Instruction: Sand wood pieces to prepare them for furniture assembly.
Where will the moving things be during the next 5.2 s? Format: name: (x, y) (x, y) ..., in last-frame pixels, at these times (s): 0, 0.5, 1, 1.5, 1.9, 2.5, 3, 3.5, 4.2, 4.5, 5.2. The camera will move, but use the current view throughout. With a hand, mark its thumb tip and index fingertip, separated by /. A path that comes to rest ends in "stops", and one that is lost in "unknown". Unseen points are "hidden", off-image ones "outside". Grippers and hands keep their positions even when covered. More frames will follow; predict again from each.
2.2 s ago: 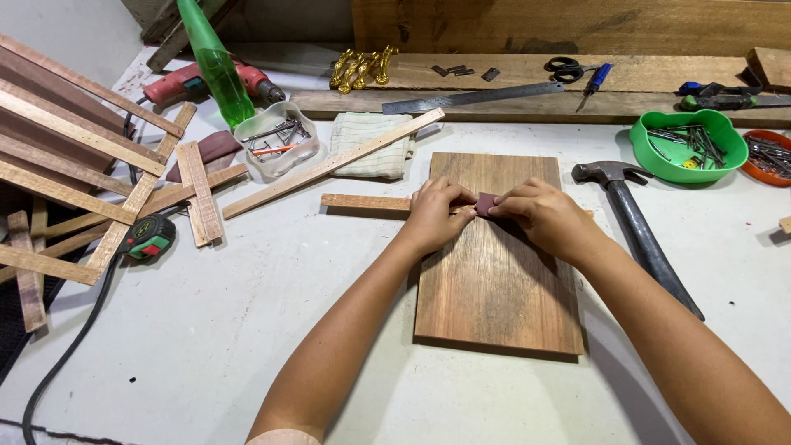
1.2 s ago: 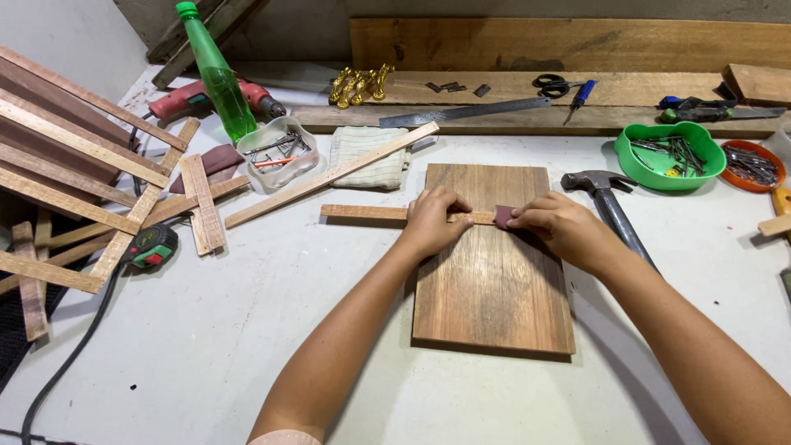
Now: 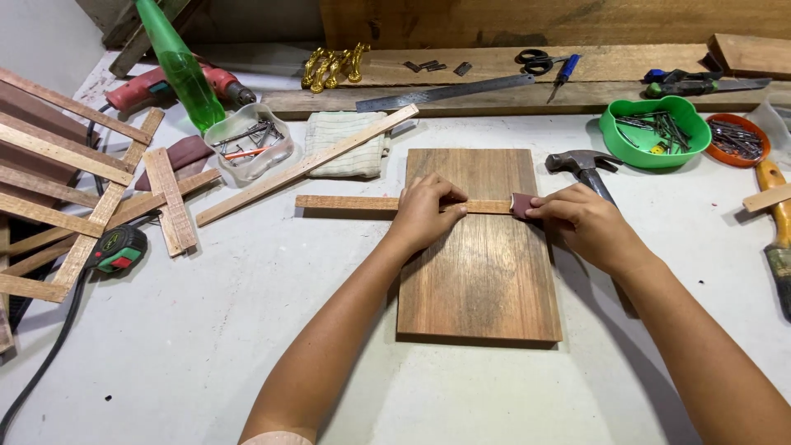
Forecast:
folded maroon sandpaper: (523, 206) (480, 200) (517, 210) (477, 213) (510, 207) (506, 213) (491, 231) (494, 226) (494, 226) (494, 226) (485, 219)
long reddish-brown wooden strip: (423, 205) (398, 209) (393, 209) (395, 212) (392, 211) (395, 209) (395, 208) (350, 211) (318, 199) (323, 200) (327, 182)
left hand: (466, 210)/(462, 202) (454, 221)/(446, 194) (462, 216)/(457, 205) (461, 218)/(457, 208) (462, 216)/(458, 206) (462, 218)/(457, 208) (460, 215)/(456, 204) (427, 203)/(419, 186) (375, 160)/(369, 143) (378, 159)/(373, 141) (482, 245)/(471, 201)
right hand: (548, 230)/(530, 213) (508, 217)/(490, 204) (546, 231)/(523, 216) (505, 227)/(483, 216) (539, 229)/(515, 213) (531, 228)/(511, 217) (521, 251)/(500, 237) (448, 203)/(434, 178) (395, 149)/(376, 135) (395, 147)/(382, 136) (488, 223)/(476, 198)

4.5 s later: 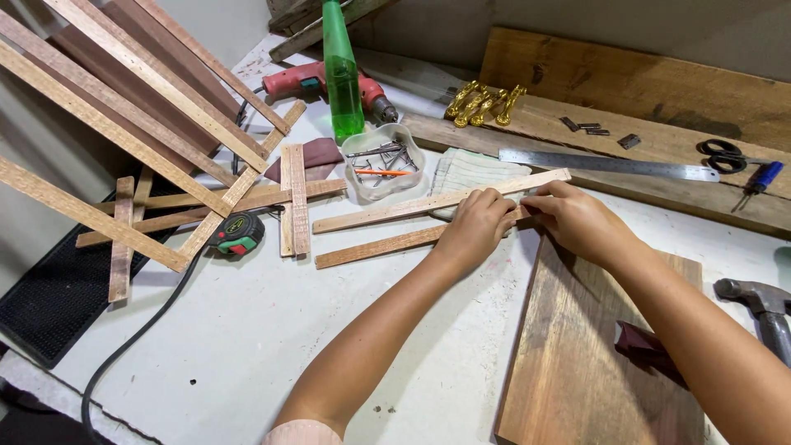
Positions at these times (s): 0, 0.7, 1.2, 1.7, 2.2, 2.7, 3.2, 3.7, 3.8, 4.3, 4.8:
folded maroon sandpaper: (645, 350) (625, 338) (740, 393) outside outside outside stops
long reddish-brown wooden strip: (429, 236) (450, 229) stops
left hand: (513, 224)/(513, 204) (618, 370)/(615, 312) (709, 390)/(726, 371) outside outside outside outside outside outside outside outside
right hand: (536, 218)/(524, 201) (635, 350)/(622, 310) (739, 427)/(741, 381) outside outside outside outside outside outside outside outside

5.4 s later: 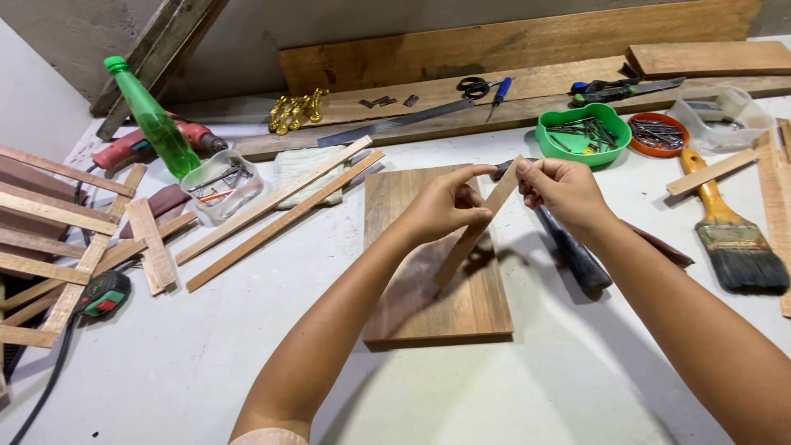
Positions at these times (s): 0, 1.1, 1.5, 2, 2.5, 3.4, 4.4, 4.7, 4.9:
folded maroon sandpaper: (661, 247) (661, 247) (655, 247) (648, 246) (665, 236) (423, 221) (390, 213) (389, 209) (392, 192)
short pale wooden slat: (480, 222) (410, 246) (408, 237) (408, 237) (408, 237) (414, 252) (414, 243) stops
left hand: (489, 215)/(496, 170) (425, 234)/(409, 196) (522, 226)/(519, 172) (623, 264)/(651, 227) (634, 235)/(641, 226) (415, 250)/(392, 183) (419, 249)/(378, 176) stops
right hand: (522, 165)/(517, 182) (414, 196)/(421, 191) (521, 201)/(522, 165) (652, 252)/(671, 220) (652, 246)/(666, 228) (427, 223)/(409, 196) (402, 218)/(399, 207) (404, 218)/(401, 208) (404, 197)/(402, 189)

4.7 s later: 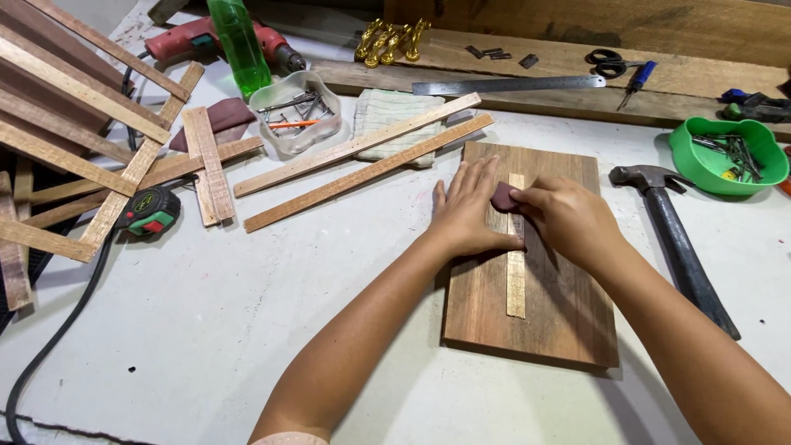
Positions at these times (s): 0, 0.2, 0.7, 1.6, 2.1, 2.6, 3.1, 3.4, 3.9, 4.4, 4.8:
folded maroon sandpaper: (506, 198) (510, 177) (514, 220) (527, 188) (521, 164) (524, 185) (532, 160) (528, 169) (526, 235) (528, 230) (586, 225)
short pale wooden slat: (515, 245) (517, 241) (516, 244) (518, 216) (527, 197) (531, 203) (530, 193) (529, 193) (532, 196) (536, 181) (525, 190)
left hand: (522, 253)/(495, 154) (527, 249)/(494, 154) (523, 252)/(494, 153) (524, 278)/(506, 216) (520, 249)/(519, 238) (521, 252)/(521, 239) (517, 247)/(520, 235) (519, 244)/(517, 239) (524, 260)/(534, 187) (532, 276)/(543, 193) (557, 215)/(531, 203)
right hand: (521, 212)/(518, 199) (522, 187)/(519, 176) (530, 233)/(521, 217) (541, 198)/(533, 180) (534, 176)/(525, 163) (542, 194)/(530, 180) (547, 171)/(534, 162) (543, 181)/(532, 169) (545, 249)/(531, 232) (549, 246)/(536, 228) (603, 236)/(582, 223)

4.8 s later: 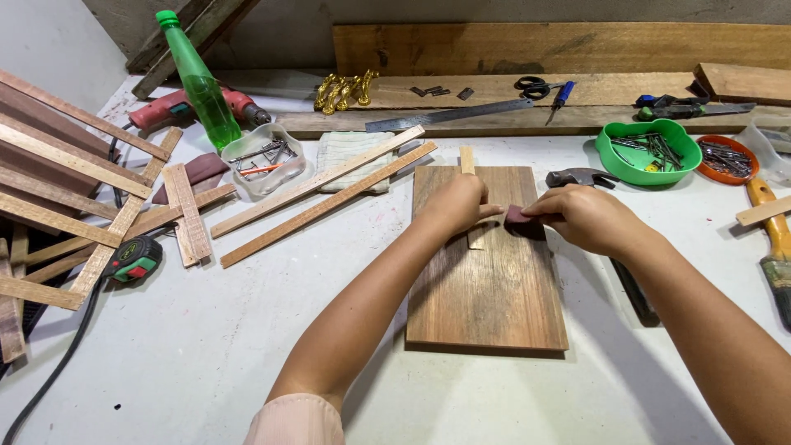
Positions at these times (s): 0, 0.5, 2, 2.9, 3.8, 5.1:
folded maroon sandpaper: (520, 220) (520, 209) (478, 213) (474, 215) (480, 211) (485, 214)
short pale wooden slat: (471, 198) (466, 196) (484, 227) (481, 230) (486, 228) (481, 239)
left hand: (502, 217)/(480, 210) (463, 200)/(466, 177) (467, 247)/(484, 237) (468, 255)/(478, 241) (473, 259)/(483, 234) (478, 250)/(466, 238)
right hand: (542, 229)/(523, 220) (537, 221)/(528, 207) (501, 224)/(486, 215) (497, 231)/(482, 216) (500, 224)/(487, 211) (505, 227)/(493, 207)

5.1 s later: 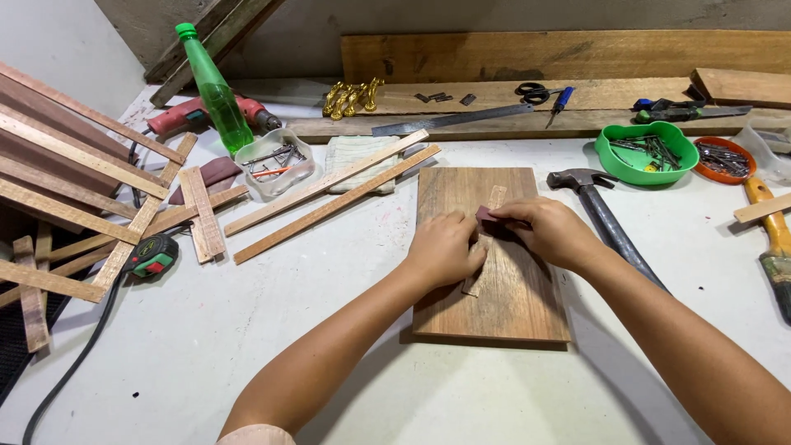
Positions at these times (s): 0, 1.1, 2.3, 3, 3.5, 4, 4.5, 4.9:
folded maroon sandpaper: (488, 216) (478, 227) (472, 190) (510, 187) (494, 228) (508, 230) (475, 226) (528, 235)
short pale wooden slat: (484, 241) (483, 243) (482, 240) (482, 233) (475, 230) (473, 228) (461, 228) (483, 230)
left hand: (482, 252)/(470, 240) (483, 273)/(461, 198) (483, 267)/(455, 188) (468, 241)/(477, 229) (460, 229)/(469, 199) stops
right hand: (508, 229)/(495, 210) (502, 235)/(484, 223) (489, 197)/(477, 190) (522, 201)/(512, 183) (518, 241)/(502, 228) (532, 245)/(514, 231) (504, 238)/(482, 224) (556, 254)/(531, 233)

